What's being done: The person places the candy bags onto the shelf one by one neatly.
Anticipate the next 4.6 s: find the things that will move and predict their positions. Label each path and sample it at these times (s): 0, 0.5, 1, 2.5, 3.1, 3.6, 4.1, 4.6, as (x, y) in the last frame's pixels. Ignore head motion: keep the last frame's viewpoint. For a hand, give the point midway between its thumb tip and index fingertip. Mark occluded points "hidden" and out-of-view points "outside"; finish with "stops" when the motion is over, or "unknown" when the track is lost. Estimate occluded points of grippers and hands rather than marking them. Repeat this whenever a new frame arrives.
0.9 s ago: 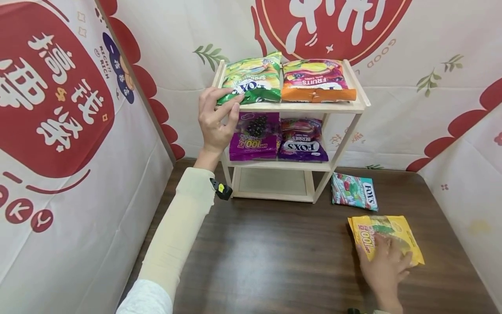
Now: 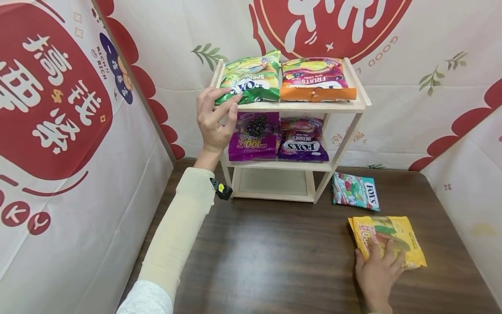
yellow candy bag: (387, 241) (385, 241) (379, 242) (319, 239) (301, 238) (288, 237) (273, 239) (270, 244)
right hand: (372, 247) (368, 252) (363, 248) (313, 255) (297, 256) (288, 260) (277, 265) (282, 254)

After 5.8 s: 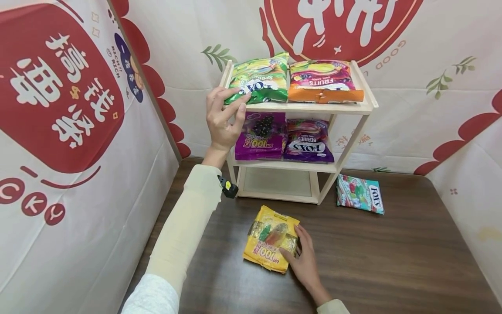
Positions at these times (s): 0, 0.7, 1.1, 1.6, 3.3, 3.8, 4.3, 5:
yellow candy bag: (272, 239) (268, 240) (266, 239) (264, 239) (258, 244) (258, 243) (258, 242) (260, 238)
right hand: (296, 236) (289, 232) (288, 240) (288, 239) (284, 234) (285, 233) (284, 233) (288, 231)

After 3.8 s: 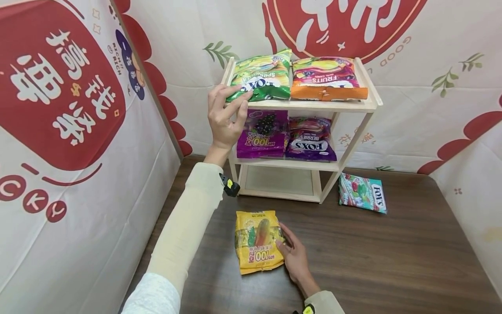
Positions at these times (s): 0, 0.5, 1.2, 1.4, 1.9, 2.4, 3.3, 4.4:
yellow candy bag: (260, 242) (259, 241) (261, 237) (261, 235) (262, 226) (264, 209) (260, 194) (258, 191)
right hand: (287, 232) (286, 232) (289, 230) (290, 228) (293, 220) (295, 204) (288, 189) (276, 193)

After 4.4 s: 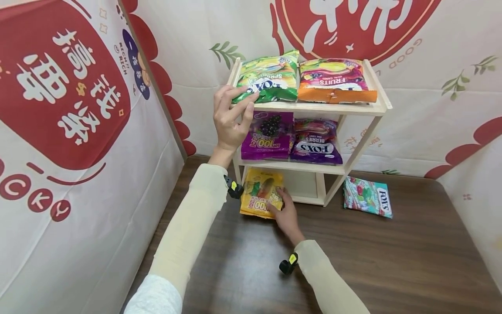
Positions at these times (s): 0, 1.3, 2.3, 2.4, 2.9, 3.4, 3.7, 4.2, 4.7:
yellow candy bag: (262, 193) (261, 190) (261, 184) stops
right hand: (280, 195) (265, 208) (264, 194) (264, 194) (264, 190) (260, 203) (263, 204) (265, 199) (265, 196)

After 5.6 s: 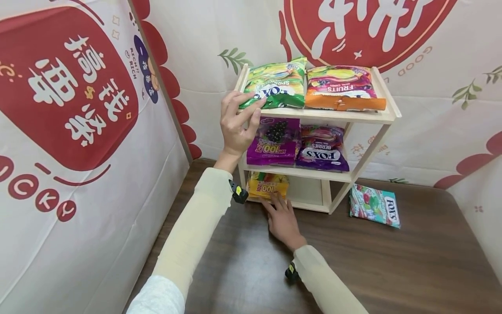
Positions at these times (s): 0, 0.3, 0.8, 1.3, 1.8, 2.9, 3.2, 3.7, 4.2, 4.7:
teal Fox's candy bag: (374, 206) (374, 206) (374, 206) (374, 206) (373, 205) (372, 204) (372, 207) (372, 215) (372, 222) (370, 234)
right hand: (274, 206) (288, 211) (324, 219) (355, 221) (376, 218) (380, 217) (377, 221) (373, 227) (368, 233) (364, 239)

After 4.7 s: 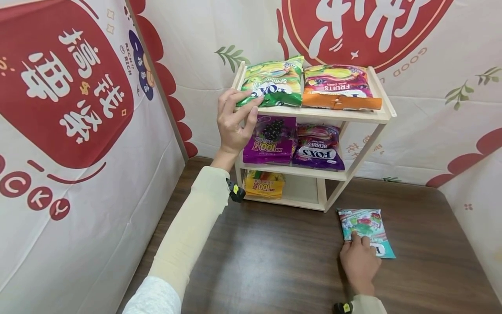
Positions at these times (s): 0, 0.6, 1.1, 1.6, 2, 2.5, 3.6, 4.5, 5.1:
teal Fox's candy bag: (365, 232) (360, 242) (354, 249) (351, 247) (351, 250) (350, 247) (334, 246) (316, 236) (304, 221)
right hand: (358, 238) (350, 245) (344, 253) (364, 253) (386, 254) (373, 255) (358, 251) (342, 240) (329, 223)

